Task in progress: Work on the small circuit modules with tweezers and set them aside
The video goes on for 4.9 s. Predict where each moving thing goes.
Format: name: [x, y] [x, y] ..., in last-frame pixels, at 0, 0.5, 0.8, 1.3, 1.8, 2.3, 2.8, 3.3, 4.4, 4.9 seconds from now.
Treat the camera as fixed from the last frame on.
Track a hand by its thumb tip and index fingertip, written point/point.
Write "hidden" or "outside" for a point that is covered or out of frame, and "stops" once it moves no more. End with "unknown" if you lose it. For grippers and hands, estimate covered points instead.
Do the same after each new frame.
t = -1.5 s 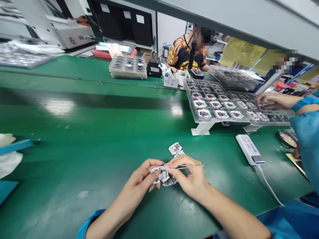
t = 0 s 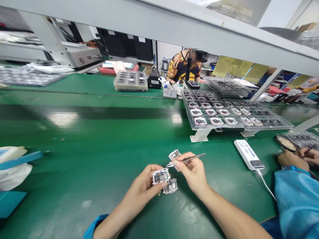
metal tweezers: [186, 160] [200, 151] [197, 163] [193, 168] [193, 166] stops
white-framed circuit module: [161, 176] [160, 154] [174, 172] [169, 175] stops
left hand: [168, 181]/[165, 173] [162, 159]/[160, 151] [171, 177]/[168, 168] [170, 181]/[168, 170] stops
right hand: [175, 162]/[177, 161] [187, 149]/[189, 149] [179, 167]/[184, 165] [176, 169]/[178, 168] [177, 168]/[179, 169] [176, 169]/[180, 168] [177, 168]/[179, 169] [178, 168]/[182, 168] stops

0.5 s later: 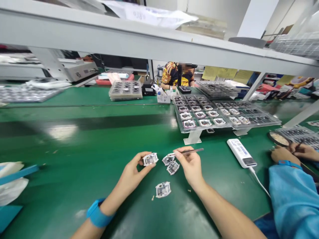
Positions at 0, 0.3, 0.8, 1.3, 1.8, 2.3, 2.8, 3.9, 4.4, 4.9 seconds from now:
metal tweezers: [188, 152] [183, 164] [179, 169] [180, 168] [179, 167] [180, 168] [181, 166] [180, 167] [180, 166] [182, 162]
white-framed circuit module: [150, 159] [159, 174] [154, 177] stops
left hand: [153, 163]/[152, 156] [161, 180]/[158, 172] [160, 184]/[158, 173] [160, 184]/[158, 173] [160, 184]/[159, 174] [160, 185]/[158, 173] [160, 184]/[158, 173] [160, 184]/[158, 173] [161, 184]/[158, 175] [161, 182]/[158, 172]
right hand: [175, 151]/[178, 151] [166, 169]/[170, 167] [164, 172]/[164, 171] [164, 170]/[166, 171] [163, 171]/[166, 171] [164, 171]/[166, 171] [165, 171]/[169, 170] [164, 172]/[166, 171] [165, 170]/[168, 169] [169, 164]/[173, 163]

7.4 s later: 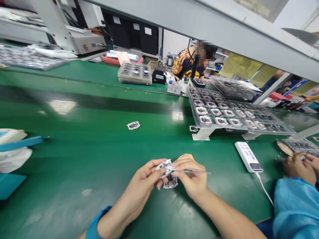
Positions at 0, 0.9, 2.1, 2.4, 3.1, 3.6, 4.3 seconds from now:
metal tweezers: [190, 171] [187, 158] [188, 158] [189, 158] [191, 158] [191, 161] [187, 161]
left hand: [170, 166]/[168, 162] [166, 165]/[169, 163] [172, 174]/[170, 166] [174, 173]/[171, 165] [173, 171]/[169, 165] [170, 167]/[169, 162] [165, 164]/[170, 165]
right hand: [172, 171]/[175, 172] [176, 161]/[179, 161] [176, 161]/[180, 160] [176, 160]/[180, 160] [177, 161]/[181, 161] [176, 163]/[178, 164] [173, 166]/[176, 165]

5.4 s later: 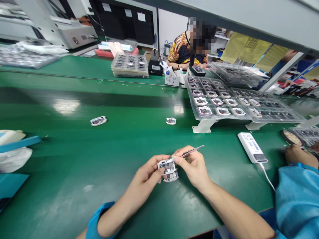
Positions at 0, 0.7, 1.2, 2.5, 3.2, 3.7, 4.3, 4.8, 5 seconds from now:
metal tweezers: [187, 153] [187, 155] [190, 152] [194, 150] [188, 152] stops
white-framed circuit module: [166, 166] [166, 167] [158, 155] [104, 148] stops
white-framed circuit module: [171, 121] [171, 121] [171, 121] [170, 156] [162, 168] [163, 164] stops
left hand: [167, 167]/[171, 160] [167, 163]/[171, 162] [164, 157]/[160, 147] [169, 154]/[168, 148] [165, 159]/[171, 159] [169, 164]/[171, 157] [170, 166]/[173, 159] stops
right hand: [173, 157]/[177, 157] [172, 159]/[175, 159] [179, 152]/[181, 152] [180, 151]/[183, 151] [175, 154]/[178, 155] [174, 154]/[177, 154] [174, 156]/[179, 155] [175, 154]/[179, 155] [176, 154]/[179, 154]

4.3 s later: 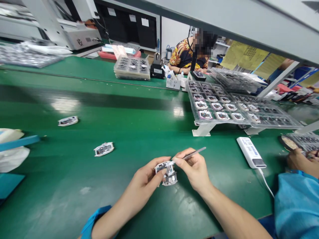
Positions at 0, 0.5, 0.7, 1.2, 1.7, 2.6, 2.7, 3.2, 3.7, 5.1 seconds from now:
metal tweezers: [189, 155] [189, 155] [189, 155] [190, 157] [190, 158] [189, 161] [190, 162] [189, 162] [190, 161] [187, 168]
left hand: [169, 170]/[173, 162] [170, 169]/[174, 164] [170, 169]/[174, 163] [169, 168]/[170, 159] [168, 165]/[168, 161] stops
right hand: [174, 159]/[179, 159] [175, 158]/[179, 158] [176, 157]/[179, 158] [176, 159]/[179, 160] [175, 160]/[177, 161] [173, 164]/[175, 164] [173, 164]/[176, 164] [173, 164]/[175, 164] [174, 163]/[176, 163] [170, 166]/[171, 169]

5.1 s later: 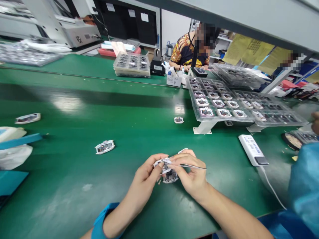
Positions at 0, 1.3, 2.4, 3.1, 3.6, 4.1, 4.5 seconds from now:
metal tweezers: [187, 166] [191, 168] [187, 179] [189, 149] [180, 156] [197, 149] [187, 156]
left hand: [167, 161]/[168, 159] [165, 159]/[167, 156] [166, 159]/[167, 157] [165, 157]/[166, 155] [167, 159]/[168, 158] [163, 156]/[170, 157] [166, 160]/[172, 159]
right hand: [171, 164]/[171, 167] [171, 167]/[172, 168] [172, 170]/[165, 174] [179, 148]/[181, 150] [172, 156]/[171, 159] [185, 149]/[186, 149] [171, 162]/[173, 162]

